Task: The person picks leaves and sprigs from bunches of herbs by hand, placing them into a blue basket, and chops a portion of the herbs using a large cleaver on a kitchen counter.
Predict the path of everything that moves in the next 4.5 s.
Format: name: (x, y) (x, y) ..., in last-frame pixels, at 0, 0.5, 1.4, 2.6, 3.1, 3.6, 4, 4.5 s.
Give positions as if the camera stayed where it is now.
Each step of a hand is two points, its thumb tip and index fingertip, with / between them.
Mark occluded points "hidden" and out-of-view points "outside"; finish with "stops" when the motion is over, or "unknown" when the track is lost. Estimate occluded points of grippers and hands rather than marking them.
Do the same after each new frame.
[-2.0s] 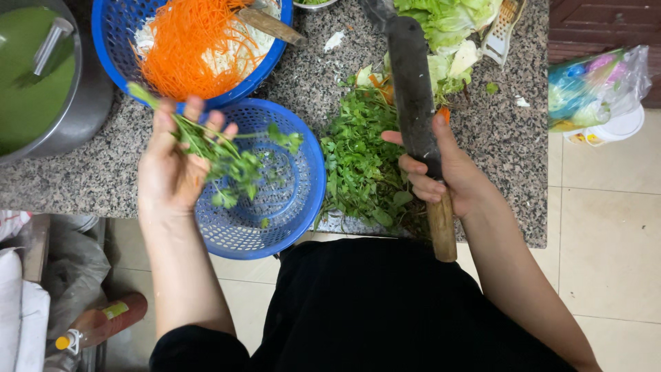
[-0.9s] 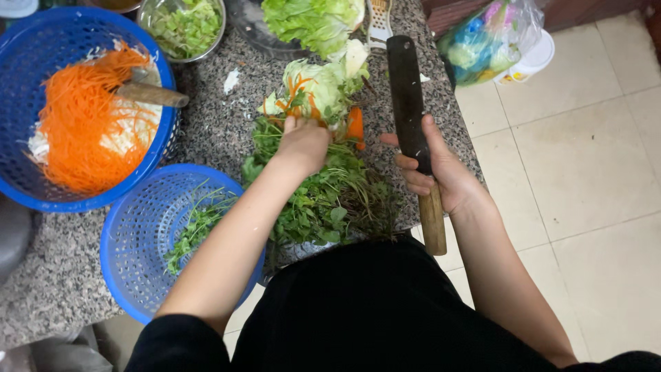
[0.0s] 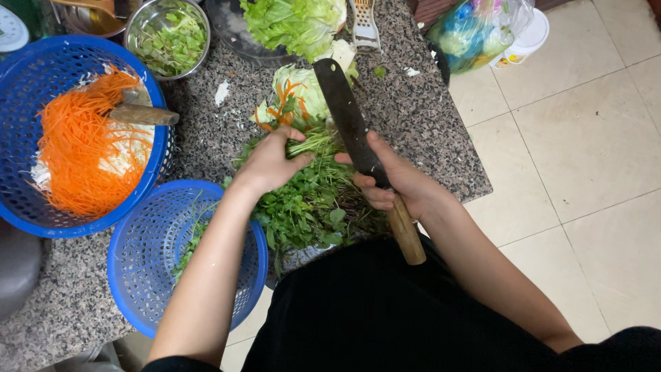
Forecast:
cleaver with wooden handle: (364, 157) (372, 155) (388, 153) (360, 179) (359, 178) (364, 179) (388, 168) (346, 167)
large bunch of cilantro: (291, 165) (286, 162) (283, 154) (270, 143) (227, 121) (201, 130) (263, 152) (295, 172)
left hand: (314, 158)/(300, 137) (294, 142)/(296, 141) (274, 126)/(271, 126) (282, 130)/(281, 122) (215, 99)/(223, 90) (155, 82)/(199, 70) (237, 119)/(271, 103) (312, 168)/(315, 142)
right hand: (374, 131)/(337, 161) (385, 130)/(346, 158) (388, 142)/(379, 148) (346, 188)/(364, 157) (347, 190)/(365, 159) (353, 193)/(369, 163) (379, 174)/(388, 161) (344, 170)/(333, 138)

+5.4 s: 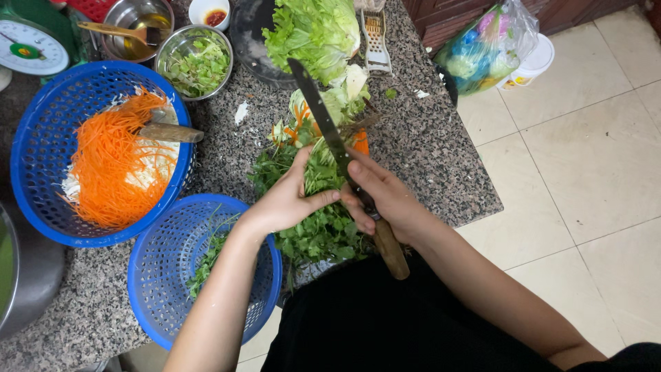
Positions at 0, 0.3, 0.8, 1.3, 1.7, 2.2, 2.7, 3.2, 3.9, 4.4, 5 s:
cleaver with wooden handle: (345, 165) (347, 164) (352, 152) (355, 148) (358, 146) (362, 143) (348, 163) (350, 166) (379, 147) (355, 177) (341, 152)
large bunch of cilantro: (320, 191) (321, 193) (320, 194) (319, 192) (320, 192) (320, 192) (323, 191) (321, 188) (303, 185) (312, 191) (311, 186)
left hand: (339, 196)/(319, 143) (317, 182)/(307, 159) (309, 169)/(315, 150) (311, 172)/(320, 154) (307, 174)/(308, 159) (314, 172)/(316, 151) (323, 173)/(304, 152) (329, 174)/(304, 148) (303, 163)/(307, 171) (323, 162)/(322, 172) (324, 150)/(328, 153)
right hand: (354, 166)/(340, 147) (360, 161)/(336, 160) (373, 146)/(341, 183) (373, 142)/(340, 180) (377, 139)/(345, 179) (375, 141)/(361, 170) (353, 156)/(335, 155) (355, 153)/(339, 160) (380, 138)/(383, 165) (340, 161)/(334, 166) (338, 136)/(338, 155)

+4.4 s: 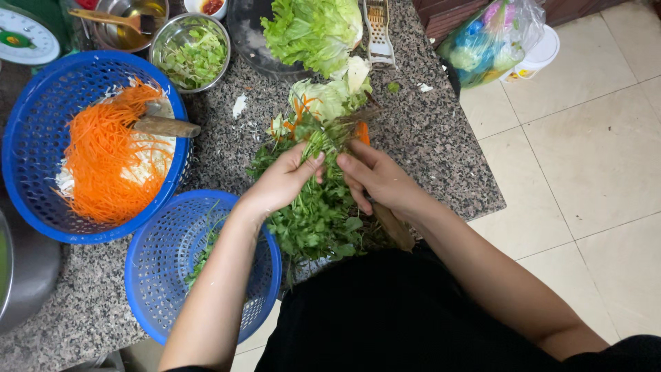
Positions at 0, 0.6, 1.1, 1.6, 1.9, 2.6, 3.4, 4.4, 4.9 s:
cleaver with wooden handle: (356, 174) (343, 147) (337, 144) (347, 137) (349, 140) (341, 144) (366, 151) (368, 158) (371, 161)
large bunch of cilantro: (312, 186) (310, 181) (306, 183) (278, 172) (284, 169) (300, 174) (286, 165) (295, 173) (280, 161)
left hand: (323, 157)/(323, 167) (325, 144)/(329, 147) (326, 146)/(325, 153) (298, 132)/(288, 125) (301, 132)/(293, 125) (319, 135)/(319, 130) (299, 127)/(297, 121) (317, 142)/(301, 140) (295, 123)/(288, 125)
right hand: (342, 156)/(335, 162) (339, 131)/(339, 150) (330, 124)/(325, 142) (343, 113)/(339, 131) (344, 114)/(339, 130) (332, 113)/(329, 136) (367, 122)/(360, 150) (371, 124)/(343, 154) (374, 126)/(346, 153)

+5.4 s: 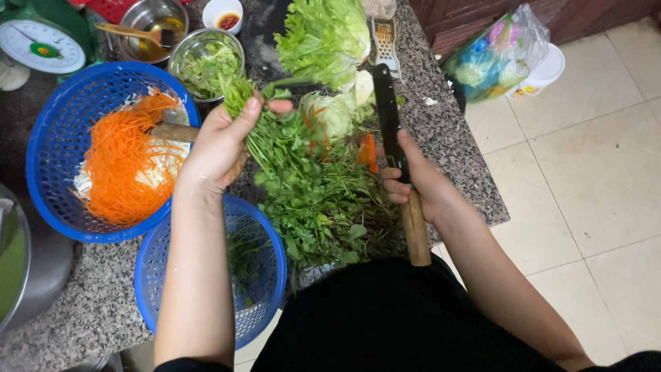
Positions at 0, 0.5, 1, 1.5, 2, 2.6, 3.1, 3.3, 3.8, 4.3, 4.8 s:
cleaver with wooden handle: (399, 161) (396, 164) (374, 171) (346, 186) (347, 181) (379, 173) (422, 168) (422, 168) (424, 168) (421, 166) (416, 168)
large bunch of cilantro: (272, 143) (282, 165) (243, 245) (217, 263) stops
left hand: (255, 98)/(278, 109) (250, 123)/(271, 120) (232, 215)/(248, 225) (192, 267)/(181, 241) (190, 279)/(172, 245) (267, 239)/(261, 207) (335, 172)/(317, 135) (338, 176)/(310, 139) (315, 162)/(317, 162) (335, 190)/(319, 178) (344, 199)/(311, 147)
right hand: (403, 130)/(378, 155) (403, 132)/(377, 156) (373, 139)/(349, 168) (338, 157)/(322, 183) (340, 153)/(324, 178) (379, 144)/(357, 169) (428, 138)/(396, 159) (431, 137)/(398, 159) (432, 138)/(399, 158) (431, 137)/(398, 158) (426, 138)/(393, 159)

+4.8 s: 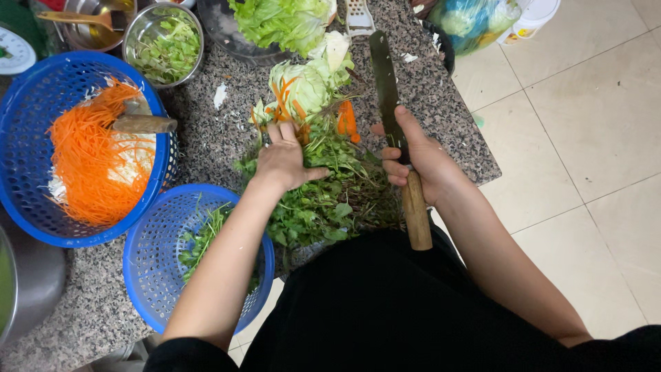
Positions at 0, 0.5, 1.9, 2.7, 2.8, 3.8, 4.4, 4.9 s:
cleaver with wooden handle: (396, 138) (393, 138) (392, 137) (378, 146) (376, 150) (322, 165) (326, 117) (324, 131)
left hand: (327, 177)/(289, 125) (316, 171)/(301, 133) (326, 166)/(326, 137) (277, 125)/(293, 132) (274, 122)/(284, 131) (274, 131)/(287, 131) (306, 143)/(310, 142) (314, 130)/(312, 131)
right hand: (402, 106)/(372, 131) (399, 106)/(370, 132) (395, 105)/(366, 131) (376, 124)/(361, 140) (372, 130)/(359, 143) (301, 154)/(300, 130) (326, 101)/(320, 122) (315, 135)/(330, 104)

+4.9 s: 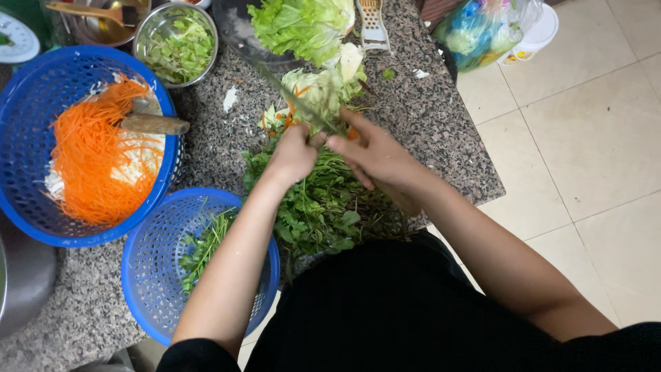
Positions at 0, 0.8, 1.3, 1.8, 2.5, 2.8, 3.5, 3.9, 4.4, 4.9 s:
cleaver with wooden handle: (337, 136) (339, 143) (354, 126) (341, 142) (356, 134) (355, 138) (350, 153) (342, 168) (340, 179) (376, 156)
leafy bunch of cilantro: (303, 181) (302, 174) (298, 176) (297, 182) (291, 184) (290, 186) (281, 184) (267, 181) (259, 183) (280, 202)
left hand: (323, 135)/(320, 137) (318, 142)/(321, 127) (302, 148)/(310, 130) (319, 149)/(325, 145) (301, 153)/(267, 107) (299, 165)/(254, 103) (278, 148)/(282, 122) (239, 151)/(239, 126) (220, 152)/(223, 124) (291, 171)/(277, 149)
right hand: (330, 140)/(343, 111) (330, 123)/(336, 124) (357, 110)/(353, 134) (330, 130)/(325, 124) (354, 114)/(350, 139) (353, 119)/(352, 146) (346, 135)/(343, 154) (336, 142)/(328, 170) (334, 141)/(313, 174) (379, 118)/(338, 150)

